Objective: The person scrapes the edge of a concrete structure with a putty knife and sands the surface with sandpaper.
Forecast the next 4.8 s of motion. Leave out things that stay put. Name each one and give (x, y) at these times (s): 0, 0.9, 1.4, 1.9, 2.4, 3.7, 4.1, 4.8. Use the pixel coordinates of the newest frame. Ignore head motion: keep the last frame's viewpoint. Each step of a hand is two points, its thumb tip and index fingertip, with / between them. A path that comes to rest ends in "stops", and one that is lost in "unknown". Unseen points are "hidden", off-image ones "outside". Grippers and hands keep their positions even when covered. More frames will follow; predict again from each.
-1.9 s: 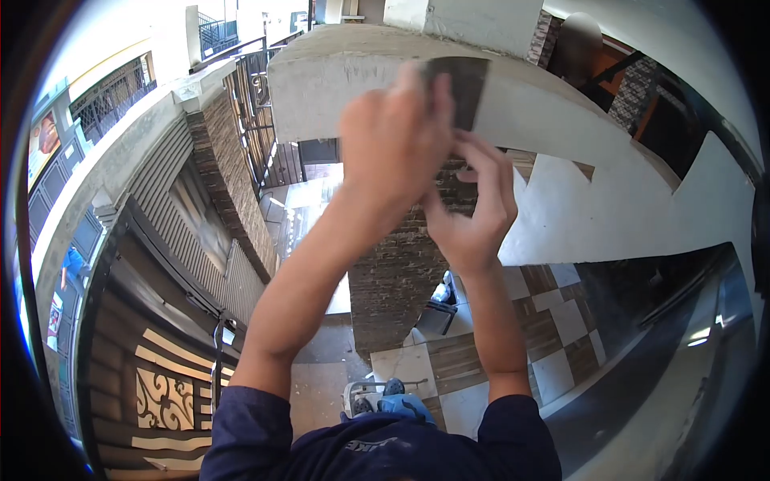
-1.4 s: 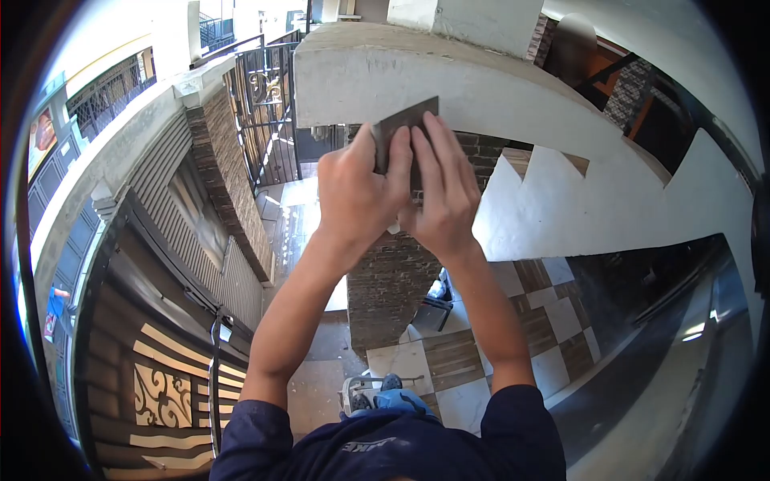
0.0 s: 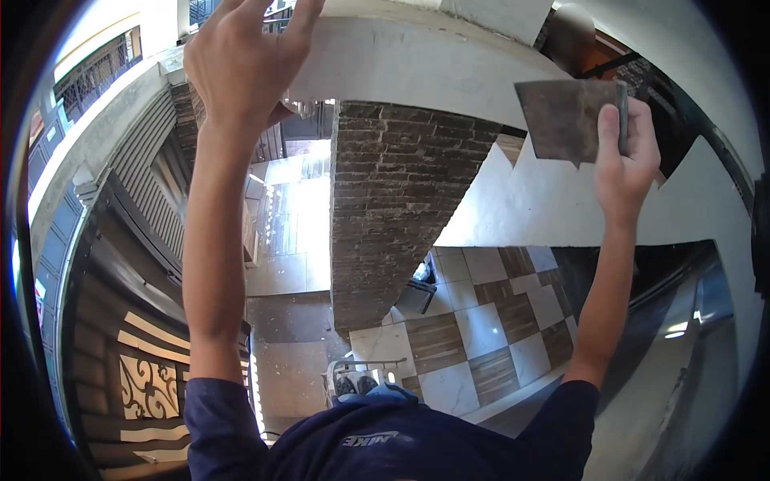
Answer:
metal putty knife: (570, 120) (518, 84) (480, 129) (442, 134) (475, 92) (439, 107) (453, 122) (571, 82)
reddish sandpaper sheet: (279, 115) (299, 121) (299, 122) (299, 125) (299, 123) (295, 126) (300, 123) (301, 128)
left hand: (298, 15)/(286, 15) (305, 10)/(329, 9) (310, 26)/(318, 25) (307, 71)/(300, 69) (252, 96)/(259, 94) (285, 31)/(274, 30) (323, 24)/(310, 22) (336, 15)/(330, 10)
right hand: (596, 103)/(603, 105) (515, 80)/(551, 70) (476, 136)/(504, 127) (442, 137)/(474, 125) (471, 83)/(508, 67) (449, 101)/(486, 87) (472, 122)/(492, 112) (545, 91)/(588, 81)

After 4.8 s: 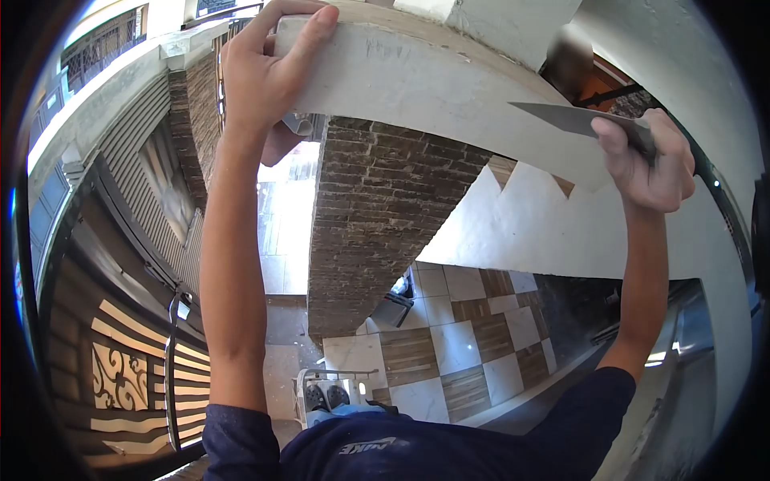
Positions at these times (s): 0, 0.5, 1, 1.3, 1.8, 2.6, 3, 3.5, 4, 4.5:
metal putty knife: (580, 121) (488, 144) (532, 113) (520, 113) (512, 138) (491, 158) (514, 125) (497, 159) (522, 134) (508, 135)
reddish sandpaper sheet: (280, 142) (282, 142) (286, 141) (283, 140) hidden hidden hidden (366, 201) hidden hidden
left hand: (330, 19)/(326, 14) (333, 21)/(327, 11) (339, 27)/(323, 9) (338, 32)/(314, 8) (500, 156)/(505, 124) (474, 163)/(468, 158) (487, 130)/(468, 129) (476, 166)/(463, 165) (493, 132)/(478, 129) (499, 139)/(486, 137)
right hand: (550, 127)/(599, 122) (493, 147)/(532, 135) (524, 119)/(570, 113) (510, 120)/(556, 110) (508, 137)/(536, 117) (548, 120)/(544, 151) (602, 102)/(568, 120) (563, 122)/(545, 152) (608, 105)/(586, 135) (584, 109)/(577, 136)

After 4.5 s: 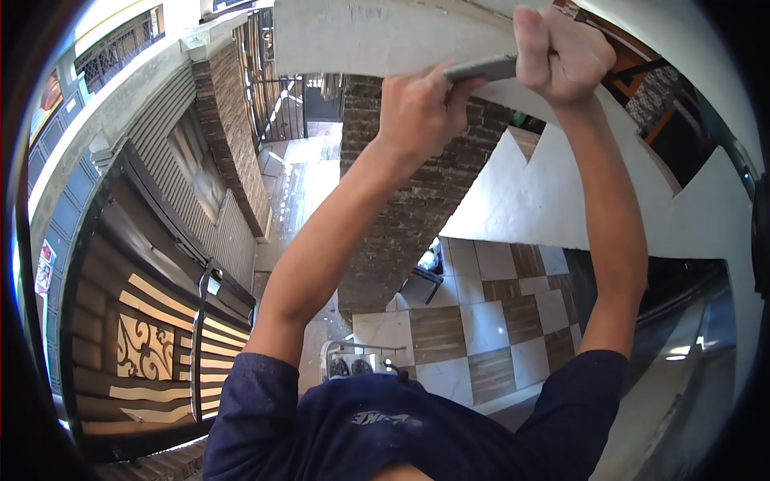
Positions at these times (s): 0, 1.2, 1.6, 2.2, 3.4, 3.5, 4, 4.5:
metal putty knife: (484, 70) (479, 72) (489, 62) (494, 83) (501, 96) (498, 67) (468, 141) (491, 61)
reddish sandpaper sheet: hidden hidden hidden hidden (358, 138) (358, 146) (355, 176) hidden
left hand: (482, 79)/(470, 79) (475, 88)/(468, 80) (475, 77)/(466, 76) (472, 95)/(467, 93) (463, 102)/(470, 95) (461, 73)/(465, 68) (433, 157)/(438, 144) (467, 74)/(459, 69)
right hand: (542, 27)/(553, 64) (485, 9)/(529, 42) (506, 2)/(533, 48) (513, 13)/(537, 58) (560, 42)/(548, 82) (569, 23)/(554, 66) (523, 104)/(506, 126) (561, 13)/(541, 52)

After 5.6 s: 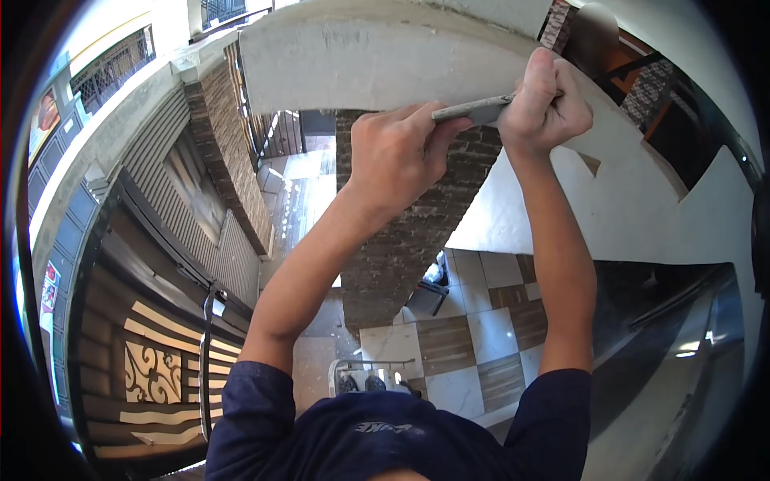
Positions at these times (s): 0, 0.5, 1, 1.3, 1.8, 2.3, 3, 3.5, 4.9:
metal putty knife: (476, 111) (481, 196) (459, 173) (466, 148) (457, 126) (462, 125) (438, 132) (424, 129) (417, 72)
reddish sandpaper sheet: hidden (306, 194) (399, 281) (390, 261) (382, 241) (384, 235) (347, 233) (341, 167) hidden
left hand: (455, 121)/(455, 111) (455, 179)/(448, 155) (435, 176)/(413, 191) (437, 138)/(414, 161) (428, 115)/(408, 138) (435, 111)/(420, 134) (409, 113)/(394, 129) (397, 127)/(386, 126) (407, 68)/(374, 91)
right hand: (542, 52)/(528, 99) (479, 199)/(491, 197) (470, 191)/(462, 183) (492, 132)/(484, 154) (481, 115)/(474, 145) (486, 120)/(478, 132) (458, 133)/(448, 138) (445, 124)/(421, 124) (428, 107)/(394, 85)

